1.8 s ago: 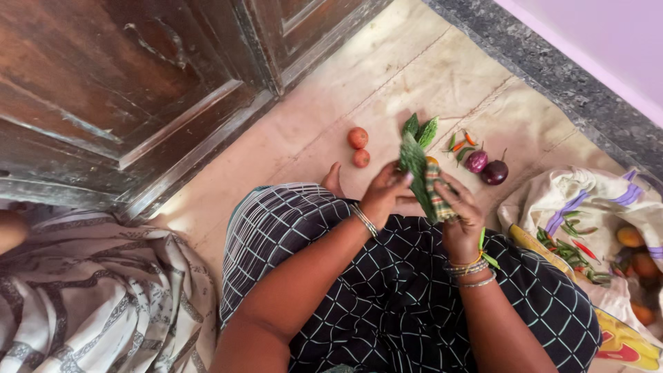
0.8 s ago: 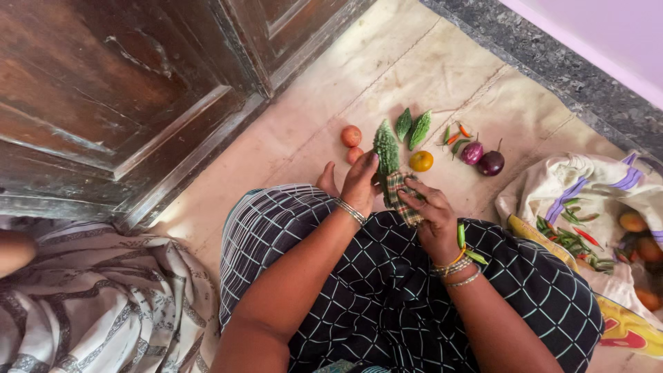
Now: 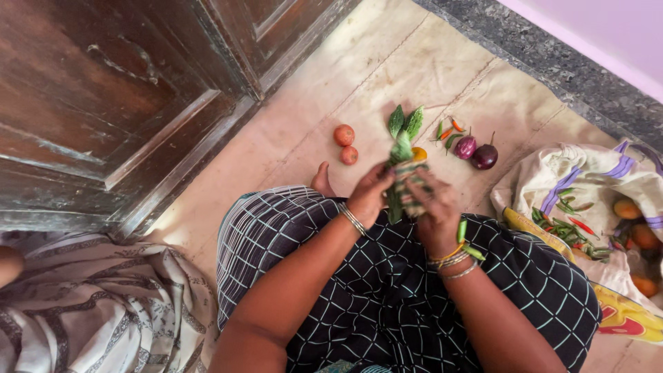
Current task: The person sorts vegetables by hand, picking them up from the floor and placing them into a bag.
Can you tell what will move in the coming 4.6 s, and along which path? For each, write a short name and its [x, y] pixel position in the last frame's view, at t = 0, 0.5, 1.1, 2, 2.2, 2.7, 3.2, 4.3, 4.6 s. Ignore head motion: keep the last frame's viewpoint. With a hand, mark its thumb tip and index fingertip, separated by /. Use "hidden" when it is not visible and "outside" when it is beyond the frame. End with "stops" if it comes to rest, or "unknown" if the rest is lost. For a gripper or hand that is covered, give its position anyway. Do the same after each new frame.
large green bitter gourd: [398, 174] [380, 165] [391, 173] [382, 166] [406, 188] [384, 167] [394, 174] [388, 171] [416, 199]
small checkered cloth: [411, 189] [401, 194] [412, 190] [400, 196] [422, 182] [402, 193] [415, 191] [398, 199] [436, 171]
left hand: [389, 172]/[399, 164] [375, 158]/[381, 155] [382, 164]/[386, 158] [370, 161]/[378, 156] [399, 178]/[406, 176] [378, 165]/[381, 159] [385, 170]/[388, 162] [379, 169]/[388, 163] [408, 191]/[416, 184]
right hand: [418, 193]/[408, 181] [405, 206]/[397, 189] [410, 200]/[404, 180] [409, 210]/[396, 191] [439, 197]/[420, 172] [409, 208]/[398, 187] [416, 200]/[410, 182] [405, 210]/[396, 191] [439, 188]/[436, 162]

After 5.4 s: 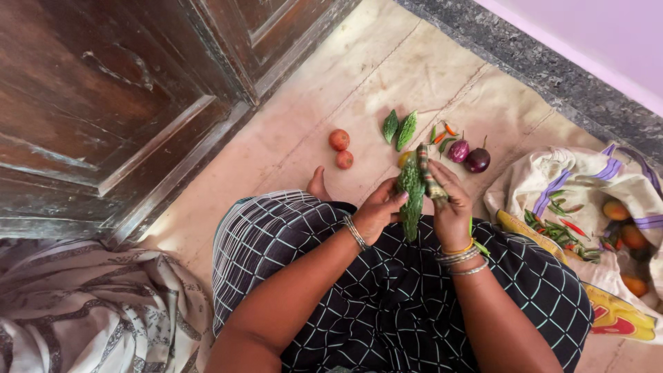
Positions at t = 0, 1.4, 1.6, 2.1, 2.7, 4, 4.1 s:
large green bitter gourd: [411, 197] [404, 194] [399, 183] [403, 191] [386, 170] [387, 173] [399, 178]
small checkered cloth: [429, 174] [422, 184] [419, 192] [420, 184] [400, 192] [400, 202] [401, 206]
left hand: [405, 194]/[410, 184] [398, 185]/[405, 178] [389, 181]/[396, 172] [398, 186]/[403, 174] [380, 173]/[382, 163] [383, 174]/[387, 168] [391, 178]/[393, 169]
right hand: [429, 187]/[429, 167] [430, 205]/[419, 173] [422, 198]/[415, 175] [424, 200]/[417, 176] [413, 207]/[397, 188] [403, 217]/[401, 196] [404, 218]/[401, 196]

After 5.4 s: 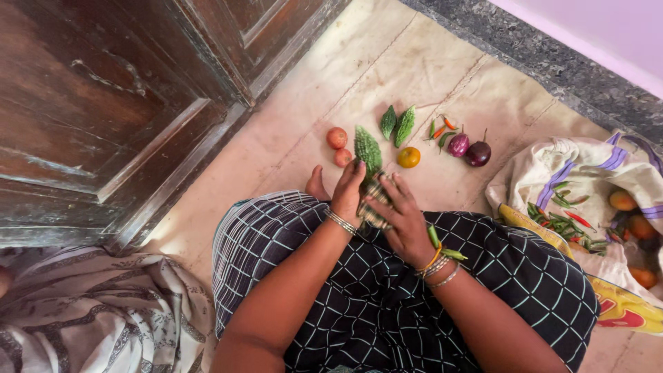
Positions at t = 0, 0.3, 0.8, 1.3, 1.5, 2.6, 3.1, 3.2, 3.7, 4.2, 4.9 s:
large green bitter gourd: [369, 168] [408, 197] [379, 169] [381, 166] [382, 170] [394, 176] [398, 192] [402, 193] [396, 185] [383, 171] [382, 174]
small checkered cloth: [376, 202] [423, 176] [380, 198] [384, 192] [383, 196] [411, 190] [425, 182] [432, 179] [404, 189] [387, 202] [392, 196]
left hand: [361, 164]/[370, 158] [400, 193]/[408, 183] [371, 172]/[378, 162] [372, 171]/[377, 160] [378, 178]/[385, 165] [384, 179]/[384, 160] [394, 191]/[399, 175] [397, 191]/[403, 178] [382, 180]/[394, 173] [377, 174]/[385, 163] [372, 171]/[377, 165]
right hand: [385, 219]/[370, 200] [423, 185]/[418, 162] [391, 212]/[377, 189] [387, 208]/[384, 183] [389, 210]/[382, 186] [406, 191]/[409, 166] [422, 187]/[412, 177] [425, 184]/[427, 162] [403, 196]/[401, 183] [391, 210]/[386, 194] [401, 205]/[394, 190]

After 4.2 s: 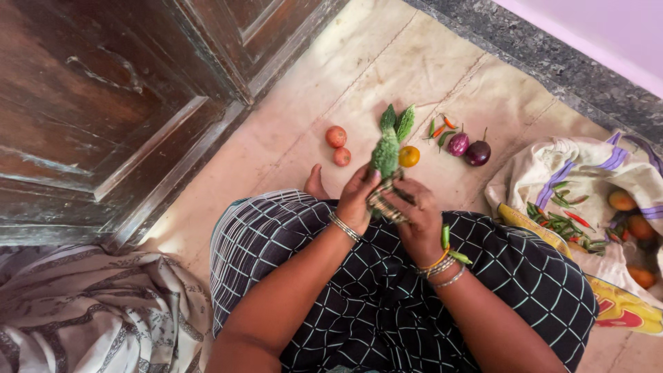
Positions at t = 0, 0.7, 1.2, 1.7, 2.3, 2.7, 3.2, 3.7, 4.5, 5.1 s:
large green bitter gourd: [383, 170] [382, 173] [383, 174] [410, 199] [402, 192] [377, 170] [411, 197] [390, 175] [402, 185] [380, 173]
small checkered cloth: [386, 201] [392, 195] [399, 192] [435, 177] [419, 185] [396, 196] [444, 176] [392, 207] [416, 197] [388, 207]
left hand: [377, 173]/[385, 162] [372, 170]/[377, 164] [373, 168]/[381, 163] [400, 191]/[409, 185] [393, 184]/[400, 176] [368, 165]/[374, 160] [401, 192]/[410, 183] [382, 181]/[392, 170] [393, 190]/[398, 173] [371, 172]/[382, 166]
right hand: [391, 209]/[386, 193] [401, 204]/[394, 188] [405, 199]/[397, 186] [433, 184]/[434, 167] [422, 195]/[417, 180] [401, 207]/[394, 189] [439, 183]/[440, 173] [393, 218]/[391, 200] [413, 203]/[415, 189] [389, 219]/[386, 205]

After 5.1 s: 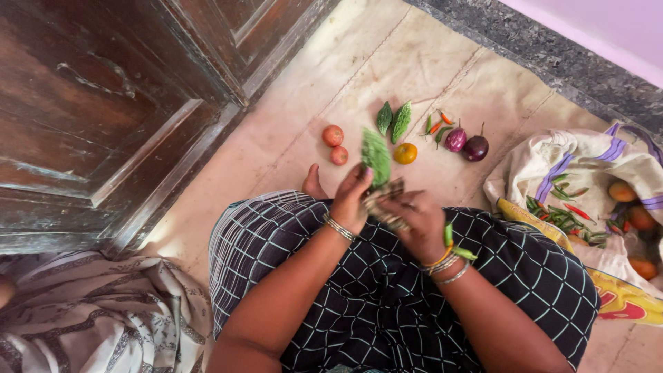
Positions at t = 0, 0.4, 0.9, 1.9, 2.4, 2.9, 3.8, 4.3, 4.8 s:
large green bitter gourd: [377, 170] [399, 184] [405, 189] [394, 186] [401, 192] [386, 180] [395, 196] [375, 171] [380, 171]
small checkered cloth: [385, 204] [423, 183] [436, 169] [420, 183] [429, 176] [398, 175] [403, 177] [381, 199] [388, 192]
left hand: [368, 169]/[379, 163] [388, 179]/[399, 170] [394, 186]/[402, 174] [383, 175]/[396, 174] [395, 184]/[402, 181] [376, 168]/[386, 164] [385, 178]/[398, 171] [368, 163]/[376, 157] [369, 164]/[378, 158]
right hand: [386, 216]/[383, 202] [422, 191]/[423, 178] [436, 176]/[432, 162] [421, 188]/[414, 166] [424, 178]/[425, 159] [404, 193]/[401, 169] [422, 189]/[405, 175] [394, 214]/[378, 206] [407, 207]/[392, 193]

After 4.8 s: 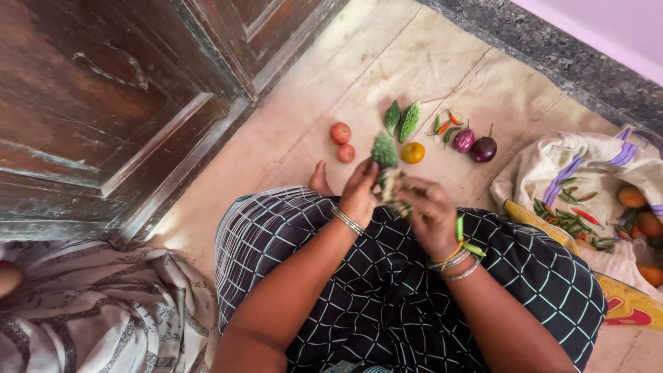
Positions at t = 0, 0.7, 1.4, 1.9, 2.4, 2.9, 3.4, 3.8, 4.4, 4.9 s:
large green bitter gourd: [385, 171] [382, 169] [380, 167] [404, 184] [392, 179] [388, 174] [405, 189] [382, 176] [383, 175] [402, 189]
small checkered cloth: [393, 192] [389, 194] [392, 196] [429, 177] [403, 185] [412, 192] [435, 177] [383, 202] [396, 196] [420, 182]
left hand: [374, 164]/[384, 158] [371, 164]/[380, 159] [372, 161]/[380, 158] [395, 177]/[394, 164] [386, 169]/[396, 162] [380, 167]/[384, 161] [398, 181]/[408, 174] [373, 166]/[384, 167] [372, 164]/[383, 162] [390, 178]/[402, 175]
right hand: [412, 208]/[397, 193] [404, 209]/[392, 193] [409, 211]/[396, 195] [437, 190]/[431, 168] [415, 197]/[405, 185] [419, 201]/[410, 185] [438, 182]/[436, 169] [391, 222]/[383, 206] [411, 204]/[397, 190] [422, 192]/[418, 173]

